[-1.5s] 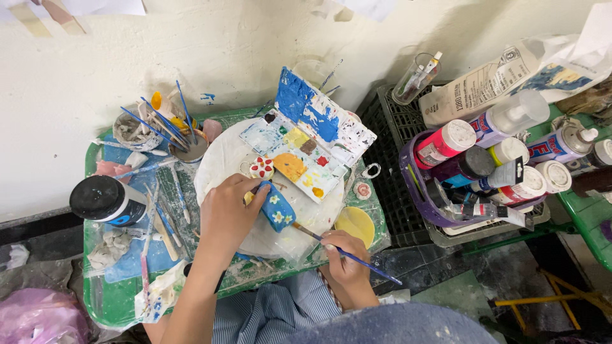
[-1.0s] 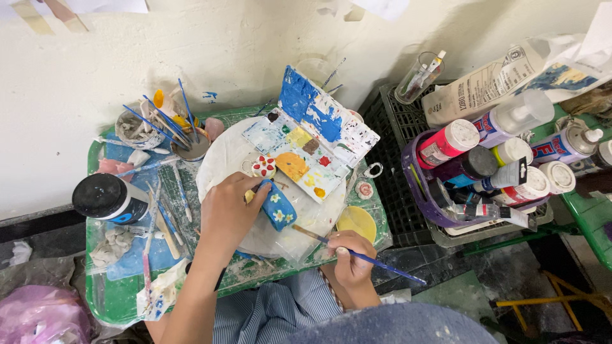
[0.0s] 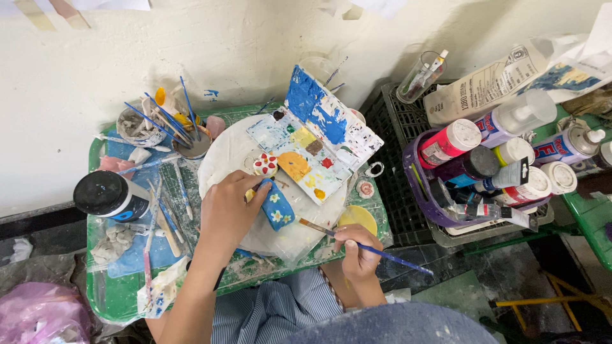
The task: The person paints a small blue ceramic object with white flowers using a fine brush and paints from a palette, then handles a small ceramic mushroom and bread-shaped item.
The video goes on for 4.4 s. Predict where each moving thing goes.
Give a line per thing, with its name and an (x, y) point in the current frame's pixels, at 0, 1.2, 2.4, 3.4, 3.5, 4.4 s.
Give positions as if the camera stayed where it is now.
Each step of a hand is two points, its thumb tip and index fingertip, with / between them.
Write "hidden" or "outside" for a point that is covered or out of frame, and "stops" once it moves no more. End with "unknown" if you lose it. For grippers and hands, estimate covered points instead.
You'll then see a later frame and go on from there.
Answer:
small blue ceramic cup with white flowers: (276, 207) (258, 225) (286, 224) stops
blue-handled paintbrush: (365, 247) (354, 254) (384, 250) (391, 210) (390, 215) (363, 212)
left hand: (267, 186)/(264, 181) (253, 221)/(255, 207) (252, 288)/(244, 273) (259, 262)/(253, 245) stops
right hand: (344, 236)/(337, 235) (340, 247)/(334, 243) (369, 243)/(371, 239) (387, 206)/(385, 204) (385, 208)/(382, 206) (356, 205)/(354, 202)

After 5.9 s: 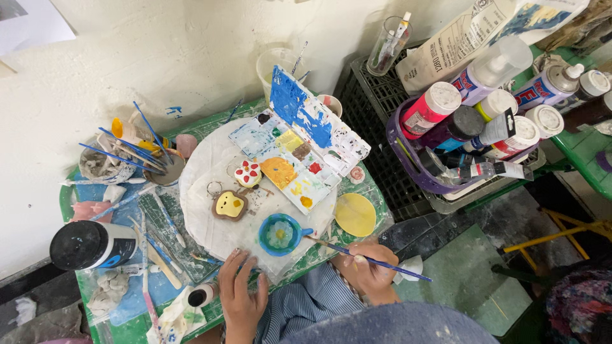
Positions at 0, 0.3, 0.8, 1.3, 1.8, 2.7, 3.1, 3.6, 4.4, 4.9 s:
blue-handled paintbrush: (366, 258) (380, 259) (383, 261) (375, 227) (385, 222) (406, 232) (397, 240) (404, 234) (390, 206) (386, 190)
right hand: (358, 254)/(354, 250) (376, 255)/(370, 250) (379, 259)/(372, 251) (382, 222)/(373, 224) (390, 214)/(380, 219) (407, 225)/(400, 225) (393, 235)/(388, 231) (400, 228)/(395, 227) (378, 197)/(375, 195) (385, 183)/(377, 185)

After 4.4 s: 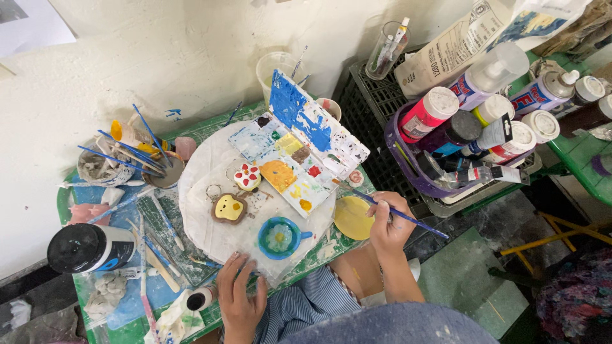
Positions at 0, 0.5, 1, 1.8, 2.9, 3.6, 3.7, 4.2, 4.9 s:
blue-handled paintbrush: (390, 209) (386, 193) (378, 259) (379, 255) (369, 267) (376, 249) (367, 256) (362, 268) (324, 298)
left hand: (258, 276)/(250, 264) (259, 276)/(251, 263) (259, 275)/(251, 263) (256, 277)/(249, 262) (253, 277)/(246, 262) (256, 280)/(246, 261) (265, 283)/(244, 262) (270, 285)/(240, 262) (271, 277)/(242, 263)
right hand: (379, 201)/(375, 198) (385, 187)/(377, 189) (375, 255)/(371, 253) (373, 254)/(368, 247) (359, 254)/(355, 256) (374, 237)/(365, 242) (365, 242)/(356, 246) (355, 260)/(346, 261) (350, 295)/(342, 284)

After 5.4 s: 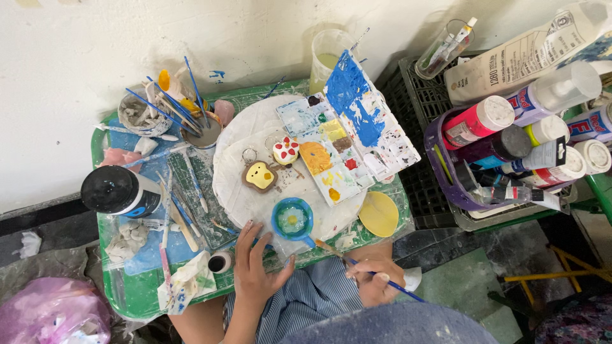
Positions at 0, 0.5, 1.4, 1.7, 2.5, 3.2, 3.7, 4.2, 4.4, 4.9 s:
blue-handled paintbrush: (369, 271) (369, 256) (376, 262) (367, 262) (392, 244) (407, 231) (358, 237) (349, 218) (355, 210) (369, 189)
left hand: (290, 254)/(267, 235) (290, 254)/(267, 236) (288, 253)/(264, 235) (288, 254)/(265, 235) (288, 253)/(264, 235) (270, 291)/(268, 284) (278, 281)/(274, 269) (290, 262)/(274, 232) stops
right hand: (384, 273)/(363, 264) (373, 249)/(354, 248) (368, 248)/(348, 251) (355, 248)/(343, 248) (395, 238)/(375, 235) (395, 227)/(390, 228) (339, 227)/(337, 222) (327, 217)/(322, 215) (331, 216)/(325, 220) (362, 188)/(352, 194)

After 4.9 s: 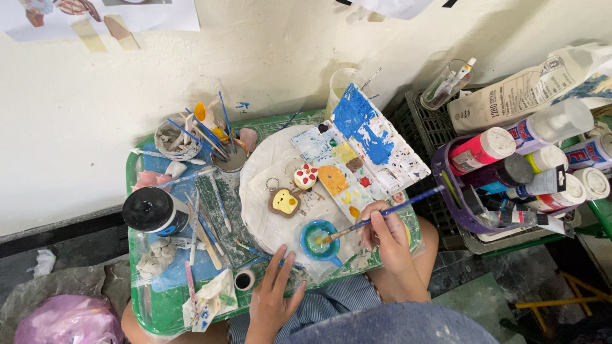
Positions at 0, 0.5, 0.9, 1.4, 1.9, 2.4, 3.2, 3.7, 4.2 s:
blue-handled paintbrush: (381, 215) (343, 234) (358, 244) (354, 226) (350, 228) (351, 236) (349, 235) (350, 232) (348, 223)
right hand: (374, 214)/(365, 219) (333, 241)/(334, 238) (341, 246)/(340, 245) (338, 232)/(334, 233) (336, 238)/(335, 238) (337, 243)/(334, 243) (337, 239)/(335, 240) stops

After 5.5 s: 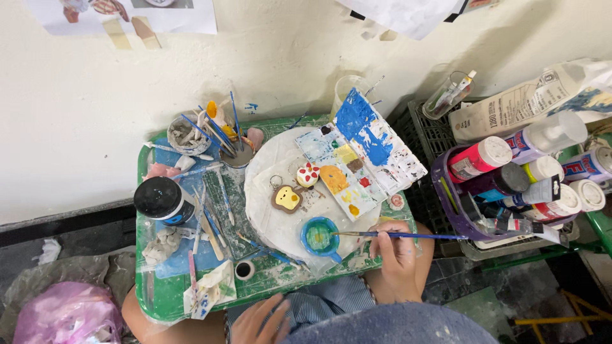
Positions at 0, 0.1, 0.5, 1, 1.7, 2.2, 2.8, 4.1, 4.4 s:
blue-handled paintbrush: (398, 235) (399, 237) (410, 239) (331, 288) (256, 295) (244, 298) (269, 283) (272, 281) (266, 282)
paint-stained paper tissue: (210, 289) (210, 289) (210, 289) (210, 289) (203, 283) (204, 282) (202, 284) (213, 277) (212, 276)
left hand: (286, 320)/(285, 303) (261, 319)/(258, 309) (184, 319)/(166, 315) (191, 319)/(175, 309) (196, 314)/(182, 308) (194, 306)/(183, 299) (154, 297)/(139, 290) (216, 292)/(205, 278) (216, 293)/(205, 278)
right hand: (383, 235)/(382, 231) (385, 237)/(383, 233) (399, 235)/(396, 234) (354, 296)/(337, 279) (246, 294)/(249, 288) (236, 297)/(242, 295) (258, 275)/(262, 279) stops

